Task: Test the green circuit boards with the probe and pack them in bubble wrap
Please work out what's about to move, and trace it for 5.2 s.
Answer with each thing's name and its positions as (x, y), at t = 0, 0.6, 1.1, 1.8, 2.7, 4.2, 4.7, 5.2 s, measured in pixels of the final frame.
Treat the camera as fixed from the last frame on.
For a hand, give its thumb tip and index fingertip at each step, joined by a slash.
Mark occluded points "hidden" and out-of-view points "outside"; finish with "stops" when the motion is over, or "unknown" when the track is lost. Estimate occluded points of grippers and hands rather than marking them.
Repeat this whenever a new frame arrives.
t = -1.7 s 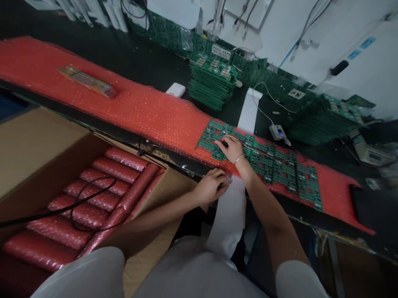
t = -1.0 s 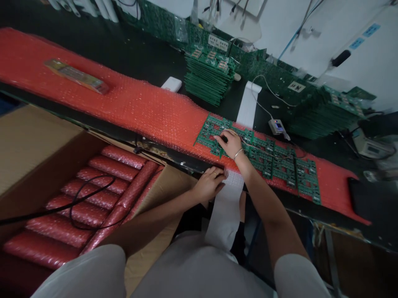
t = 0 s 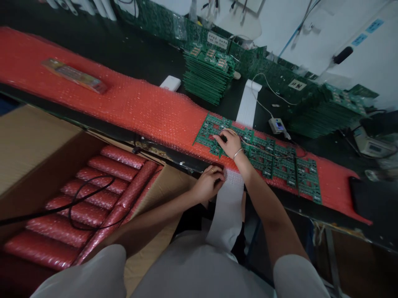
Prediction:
wired test probe: (223, 137) (224, 136) (226, 134) (214, 130) (214, 129) (226, 126) (226, 127) (231, 114)
left hand: (223, 180)/(224, 183) (212, 146)/(214, 149) (214, 156)/(216, 152) (214, 157)/(217, 153) (227, 183)/(227, 180) unknown
right hand: (214, 135)/(219, 140) (217, 133)/(220, 138) (217, 132)/(218, 135) (208, 130)/(206, 132) (208, 130)/(208, 131) (220, 125)/(219, 126) (221, 125)/(220, 126) (227, 112)/(231, 106)

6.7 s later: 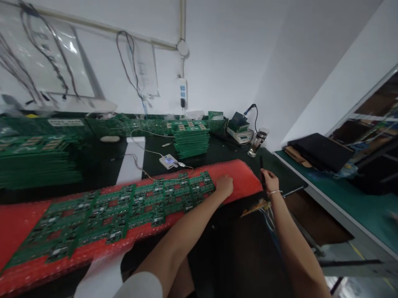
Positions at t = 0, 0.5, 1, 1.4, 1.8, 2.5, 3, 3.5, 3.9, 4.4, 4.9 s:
black phone: (262, 171) (258, 173) (249, 178) stops
red bubble wrap sheet: (19, 228) (19, 228) (2, 244) outside (10, 236) (24, 235) (10, 241) outside outside stops
green circuit board: (203, 185) (203, 185) (203, 185) (206, 191) (209, 198) (226, 182) stops
green circuit board: (178, 193) (178, 193) (178, 193) (178, 193) (178, 193) (178, 193) (178, 193) (178, 193) (183, 201) (183, 200) (206, 195)
left hand: (230, 183)/(231, 184) (228, 178)/(229, 179) (234, 188)/(236, 186) (214, 208)/(209, 185) (213, 217)/(209, 192) (226, 182)/(217, 173) (217, 182)/(212, 173) (215, 186)/(216, 183) (187, 178)/(187, 178) (180, 202)/(181, 195) (202, 196)/(201, 189)
right hand: (260, 168)/(260, 171) (256, 170)/(258, 171) (245, 170)/(241, 169) (248, 167)/(252, 170) (253, 175)/(257, 177) (240, 175)/(240, 175) (220, 195)/(216, 192) (229, 182)/(228, 176) (228, 184)/(227, 175) stops

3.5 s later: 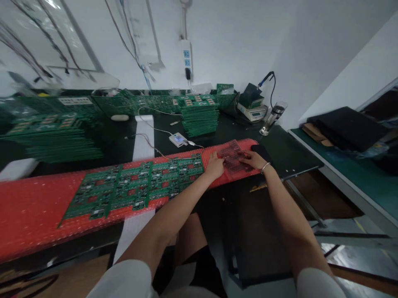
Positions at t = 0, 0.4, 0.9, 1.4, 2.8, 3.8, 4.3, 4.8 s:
red bubble wrap sheet: (44, 205) (36, 210) (35, 207) (36, 209) (42, 208) (42, 213) (56, 209) (58, 210)
green circuit board: (190, 171) (193, 176) (193, 175) (215, 171) hidden hidden hidden hidden
green circuit board: (164, 179) (164, 179) (164, 179) (164, 179) (164, 179) (161, 183) (175, 177) (172, 178)
left hand: (224, 163)/(225, 161) (196, 155)/(196, 155) (191, 177)/(191, 170) (212, 172)/(210, 166) (185, 149)/(186, 144) (172, 199)/(173, 171) (192, 190)/(188, 166) (178, 197)/(170, 165)
right hand: (238, 160)/(237, 154) (237, 161)/(236, 153) (237, 161)/(236, 153) (236, 164)/(236, 152) (200, 179)/(205, 165) (208, 167)/(206, 153) (194, 168)/(195, 155) (193, 166)/(191, 152)

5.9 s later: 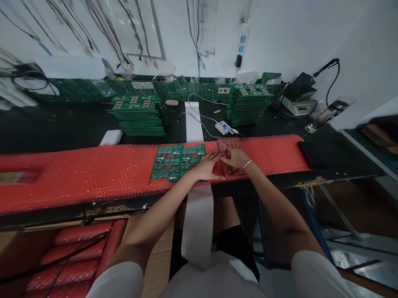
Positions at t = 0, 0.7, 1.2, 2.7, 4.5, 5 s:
red bubble wrap sheet: (137, 167) (136, 169) hidden (107, 177) (96, 187) (134, 176)
green circuit board: (193, 161) (194, 164) (205, 161) hidden hidden hidden
green circuit board: (167, 163) (167, 163) (167, 163) (176, 166) hidden hidden
left hand: (223, 178)/(222, 153) (207, 177)/(204, 154) (215, 173)/(211, 151) (181, 174)/(176, 160) outside outside
right hand: (224, 159)/(226, 151) (232, 155)/(229, 142) unknown

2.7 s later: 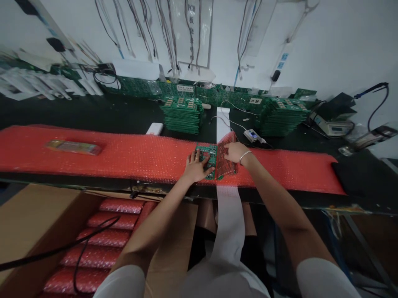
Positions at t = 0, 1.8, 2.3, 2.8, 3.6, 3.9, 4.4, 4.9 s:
red bubble wrap sheet: (159, 159) (149, 165) (178, 162) (204, 159) (220, 161) (228, 162) stops
left hand: (213, 169)/(209, 155) (75, 152)/(82, 153) (94, 139)/(84, 133) (182, 146)/(184, 141) (203, 163)/(199, 160) (188, 116)/(186, 103) (182, 116)/(185, 104) (182, 109)/(185, 105)
right hand: (224, 155)/(224, 149) (210, 156)/(209, 155) unknown

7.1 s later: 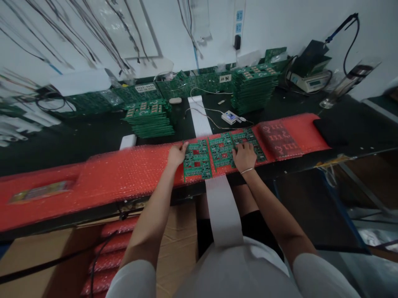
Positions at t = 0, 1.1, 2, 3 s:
green circuit board: hidden hidden (149, 136) (171, 164)
green circuit board: hidden hidden (144, 133) (144, 170)
left hand: (187, 142)/(185, 152) (153, 123)/(149, 111) (128, 126)/(131, 131) (151, 170)/(138, 162)
right hand: (234, 149)/(235, 148) (216, 165)/(218, 152) (195, 156)/(195, 144) (170, 180)/(172, 168)

